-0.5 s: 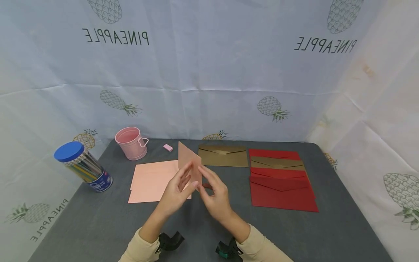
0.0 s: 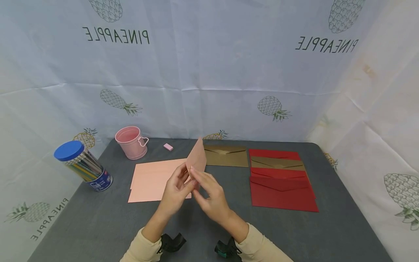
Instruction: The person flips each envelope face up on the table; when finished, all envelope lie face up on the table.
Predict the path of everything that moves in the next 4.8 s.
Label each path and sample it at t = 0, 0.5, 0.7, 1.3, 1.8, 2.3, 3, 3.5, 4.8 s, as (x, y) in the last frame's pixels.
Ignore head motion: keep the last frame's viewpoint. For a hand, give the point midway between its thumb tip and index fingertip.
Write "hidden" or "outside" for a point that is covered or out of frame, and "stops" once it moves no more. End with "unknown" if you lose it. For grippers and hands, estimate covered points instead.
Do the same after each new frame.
pink envelope: (197, 160) (210, 174) (207, 172) (207, 173) (214, 181) (220, 173) (222, 164) stops
left hand: (193, 173) (184, 169) (176, 166) (175, 167) (183, 177) (191, 168) (200, 159) (201, 161) (139, 177)
right hand: (191, 182) (200, 180) (215, 172) (238, 167) (242, 173) (244, 167) (245, 160) (245, 161) (200, 187)

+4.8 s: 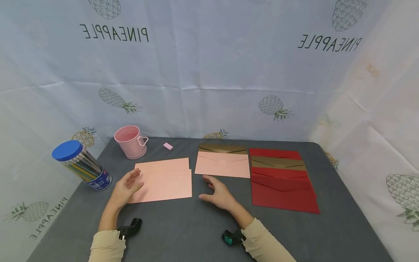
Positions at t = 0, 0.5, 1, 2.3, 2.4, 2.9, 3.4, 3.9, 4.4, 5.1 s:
pink envelope: (161, 186) (161, 186) (160, 182) (168, 177) (169, 177) (176, 176) (189, 167) (190, 154) (202, 147) (218, 163)
left hand: (139, 177) (133, 180) (133, 178) (137, 172) (138, 172) (147, 170) (171, 165) (202, 166) (203, 163) (192, 162)
right hand: (201, 188) (189, 192) (188, 189) (198, 181) (199, 181) (204, 178) (210, 172) (207, 168) (201, 171) (217, 169)

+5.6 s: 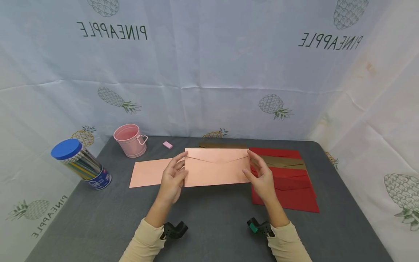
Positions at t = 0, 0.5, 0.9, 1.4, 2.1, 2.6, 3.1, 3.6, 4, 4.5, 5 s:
pink envelope: (217, 167) (217, 170) (216, 178) (219, 176) (220, 173) stops
left hand: (187, 161) (186, 164) (188, 172) (193, 172) (195, 174) (197, 170) (173, 164) (144, 167) (135, 167) stops
right hand: (247, 162) (247, 166) (245, 173) (246, 173) (245, 171) (245, 171) (237, 171) (209, 179) (192, 178) (186, 177) (185, 175)

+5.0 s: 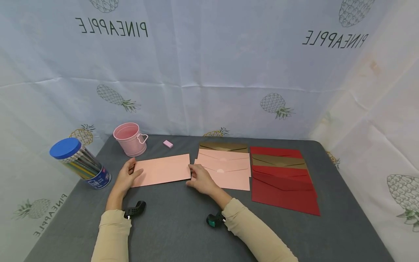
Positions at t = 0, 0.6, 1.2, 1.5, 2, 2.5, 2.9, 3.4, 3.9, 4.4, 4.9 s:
pink envelope: (161, 170) (166, 171) (171, 169) (174, 170) (182, 164) (186, 155) (187, 151) (199, 147) (219, 164) (217, 167) (218, 176)
left hand: (135, 164) (135, 168) (140, 167) (142, 166) (152, 160) (184, 154) (196, 155) (192, 154) (187, 156) (184, 158) (189, 167)
right hand: (186, 175) (190, 169) (197, 168) (200, 169) (206, 164) (205, 160) (201, 164) (197, 170) (218, 166) (249, 158) (246, 169)

